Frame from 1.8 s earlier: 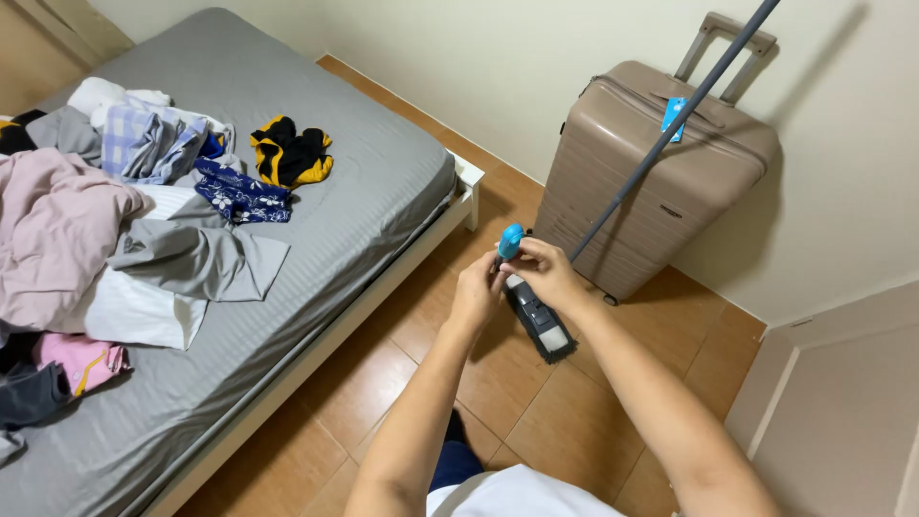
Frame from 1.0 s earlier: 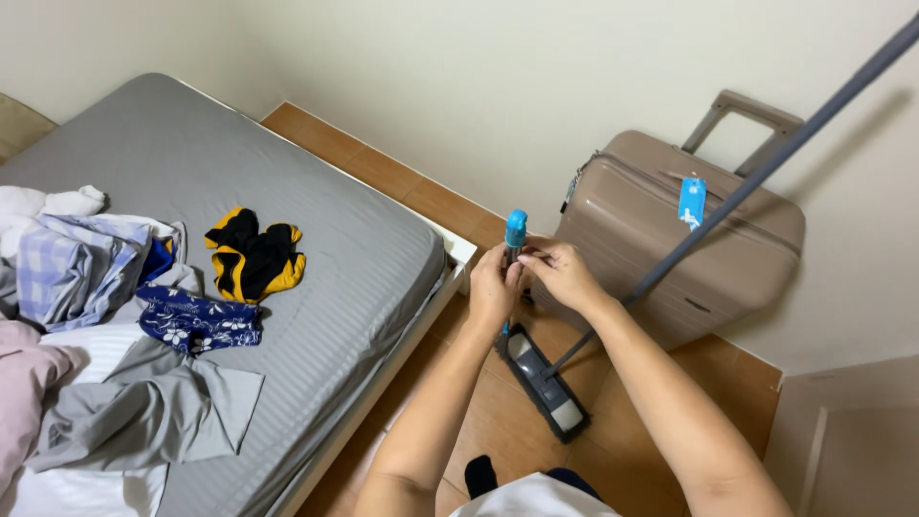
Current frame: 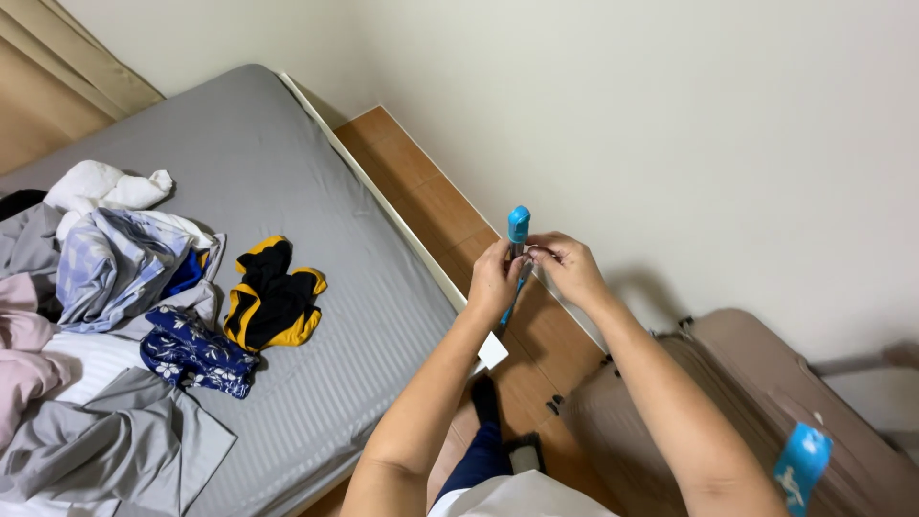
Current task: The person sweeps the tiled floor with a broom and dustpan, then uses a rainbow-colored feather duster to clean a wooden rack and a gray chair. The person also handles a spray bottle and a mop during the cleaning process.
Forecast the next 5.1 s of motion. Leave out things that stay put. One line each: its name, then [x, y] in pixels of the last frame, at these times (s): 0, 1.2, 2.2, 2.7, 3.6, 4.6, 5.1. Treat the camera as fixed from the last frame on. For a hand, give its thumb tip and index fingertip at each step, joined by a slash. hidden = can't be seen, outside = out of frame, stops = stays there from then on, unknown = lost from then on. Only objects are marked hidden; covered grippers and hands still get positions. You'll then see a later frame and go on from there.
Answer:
gray and blue broom: [515, 257] [445, 128] [325, 49] [284, 68] [283, 62] [304, 56] [295, 61]
left hand: [523, 257]/[517, 242] [453, 137]/[443, 130] [331, 59]/[324, 49] [289, 71]/[283, 69] [280, 45]/[277, 39] [305, 54]/[303, 45] [292, 41]/[290, 37]
right hand: [533, 252]/[524, 241] [449, 116]/[448, 107] [328, 40]/[321, 38] [293, 66]/[287, 60] [300, 83]/[294, 77] [320, 80]/[316, 73] [314, 75]/[310, 71]

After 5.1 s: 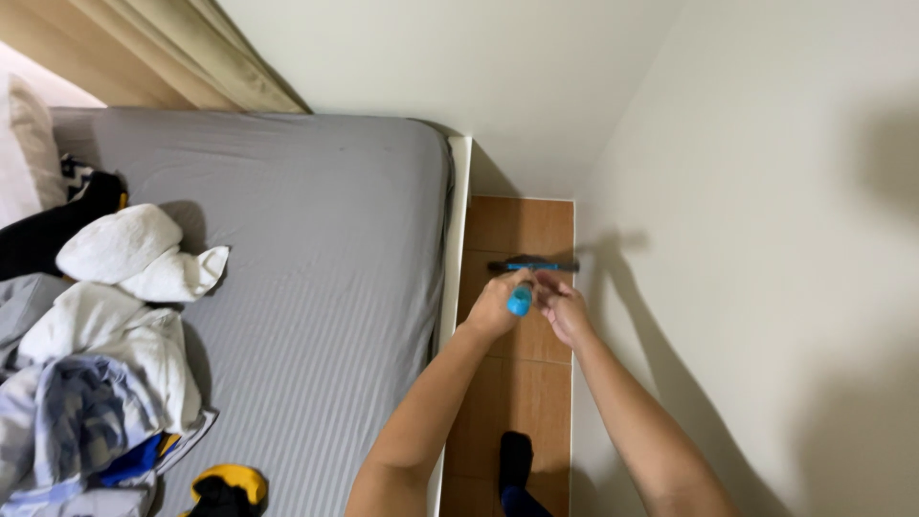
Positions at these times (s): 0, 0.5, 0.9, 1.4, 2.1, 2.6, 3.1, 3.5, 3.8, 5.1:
gray and blue broom: [523, 289] [506, 300] [522, 292] [510, 314] [509, 302] [512, 344] [530, 318] [566, 334] [597, 368] [731, 496]
left hand: [533, 292]/[532, 285] [506, 305]/[509, 289] [527, 298]/[521, 285] [523, 338]/[520, 334] [515, 314]/[514, 302] [512, 348]/[508, 336] [537, 330]/[532, 316] [568, 347]/[570, 327] [604, 377]/[605, 356] [724, 504]/[728, 474]
right hand: [542, 290]/[538, 274] [524, 289]/[520, 270] [536, 296]/[527, 275] [515, 350]/[511, 335] [495, 315]/[494, 300] [505, 349]/[497, 338] [527, 329]/[525, 319] [578, 343]/[563, 332] [610, 376]/[600, 363] outside/[739, 504]

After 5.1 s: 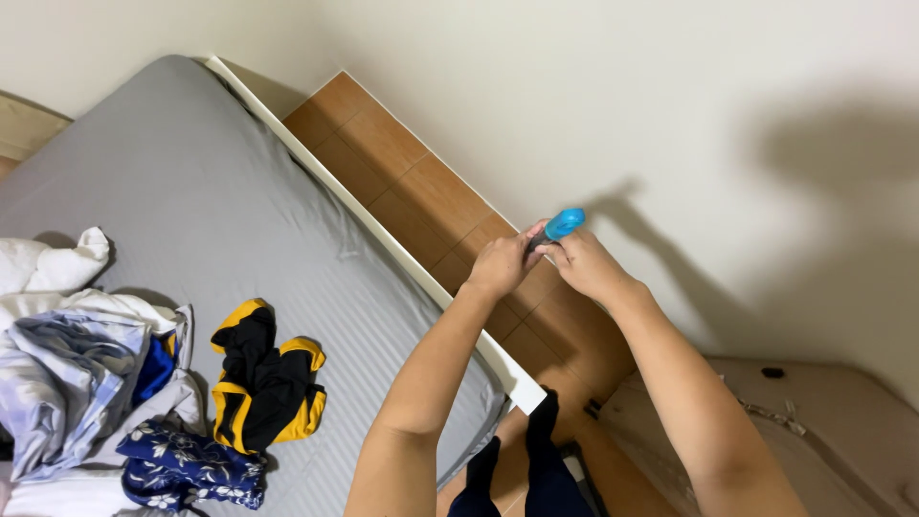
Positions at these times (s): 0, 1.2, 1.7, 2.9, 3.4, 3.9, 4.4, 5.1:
gray and blue broom: [537, 240] [629, 375] [677, 417] outside outside outside outside outside
left hand: [542, 252]/[537, 233] [630, 378]/[631, 360] [669, 416]/[696, 392] outside outside outside outside outside
right hand: [543, 246]/[535, 237] [645, 401]/[642, 384] [681, 435]/[687, 424] outside outside outside outside outside

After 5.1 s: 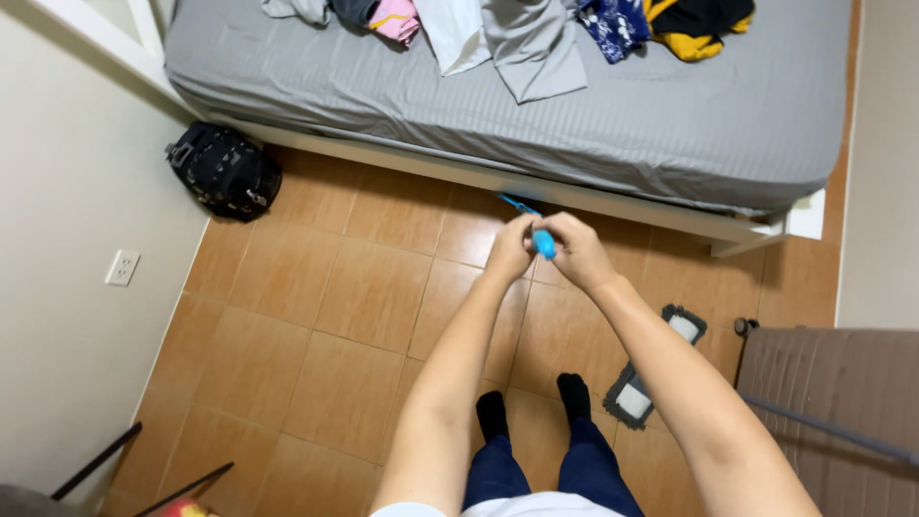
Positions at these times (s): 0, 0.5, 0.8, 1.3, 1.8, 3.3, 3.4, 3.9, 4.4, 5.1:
gray and blue broom: [534, 234] [509, 262] [487, 257] [414, 222] [331, 173] [156, 15] outside [63, 8] [38, 73] outside
left hand: [534, 239]/[540, 222] [515, 264]/[512, 256] [490, 266]/[490, 250] [422, 225]/[418, 214] [340, 181]/[342, 167] [158, 14]/[163, 21] outside [91, 18]/[87, 16] [54, 79]/[44, 73] outside
right hand: [539, 241]/[537, 225] [511, 272]/[512, 258] [489, 264]/[487, 253] [422, 227]/[410, 214] [326, 175]/[318, 163] outside outside outside [7, 17]/[4, 20] outside

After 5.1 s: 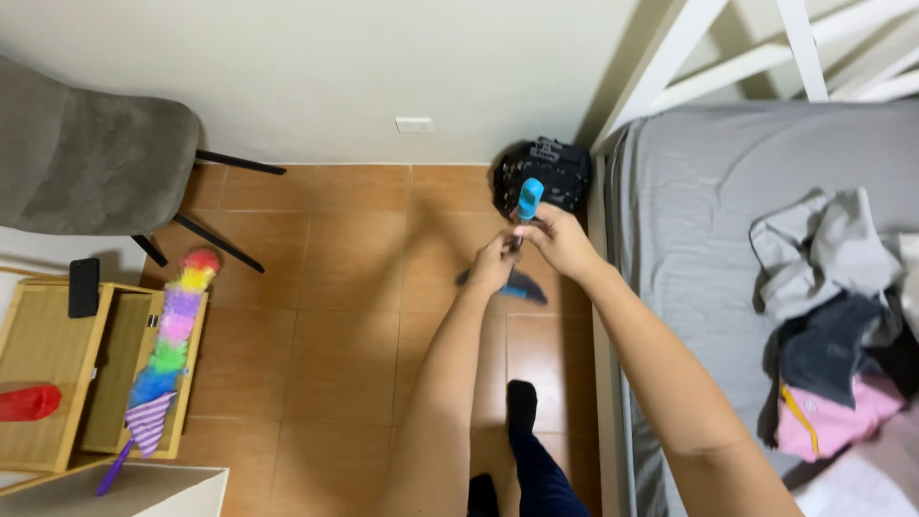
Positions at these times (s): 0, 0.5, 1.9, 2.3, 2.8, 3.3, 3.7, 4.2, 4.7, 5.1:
gray and blue broom: [517, 241] [478, 210] [477, 83] [481, 104] [470, 145] [510, 200] [530, 267] [510, 333] [489, 301] [476, 276]
left hand: [516, 252]/[515, 233] [463, 183]/[482, 182] [487, 97]/[489, 94] [488, 113]/[486, 115] [481, 148]/[485, 143] [518, 202]/[510, 197] [543, 276]/[534, 272] [530, 352]/[532, 354] [505, 320]/[507, 317] [486, 294]/[492, 295]
right hand: [517, 228]/[516, 216] [500, 149]/[490, 146] [485, 47]/[484, 40] [506, 59]/[502, 60] [513, 93]/[514, 92] [573, 182]/[565, 179] [578, 285]/[574, 282] [549, 380]/[543, 392] [518, 352]/[507, 355] [492, 309]/[483, 316]

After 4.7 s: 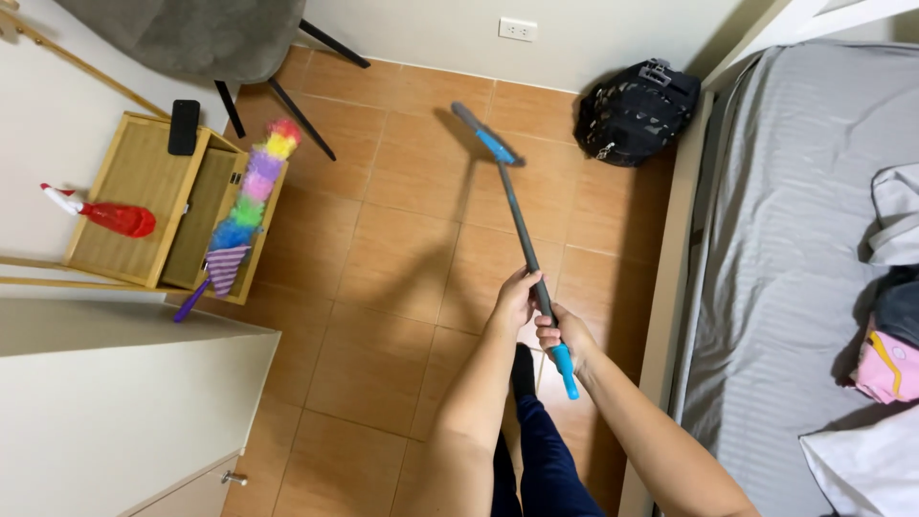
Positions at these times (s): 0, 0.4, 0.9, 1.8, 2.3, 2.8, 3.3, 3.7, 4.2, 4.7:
gray and blue broom: [527, 247] [517, 221] [505, 138] [453, 86] [424, 134] [417, 228] [430, 334] [419, 369] [376, 411] [326, 438]
left hand: [538, 270]/[541, 267] [522, 241]/[528, 244] [507, 161]/[513, 159] [456, 106]/[464, 106] [432, 157]/[441, 155] [433, 243]/[436, 236] [441, 345]/[447, 340] [421, 382]/[423, 376] [378, 419]/[374, 410] [332, 440]/[334, 427]
right hand: [548, 302]/[536, 304] [528, 256]/[517, 261] [518, 174]/[509, 178] [468, 99]/[457, 103] [447, 157]/[440, 163] [450, 258]/[442, 266] [450, 380]/[434, 390] [431, 396]/[416, 419] [438, 418]/[432, 404] [382, 414]/[371, 393]

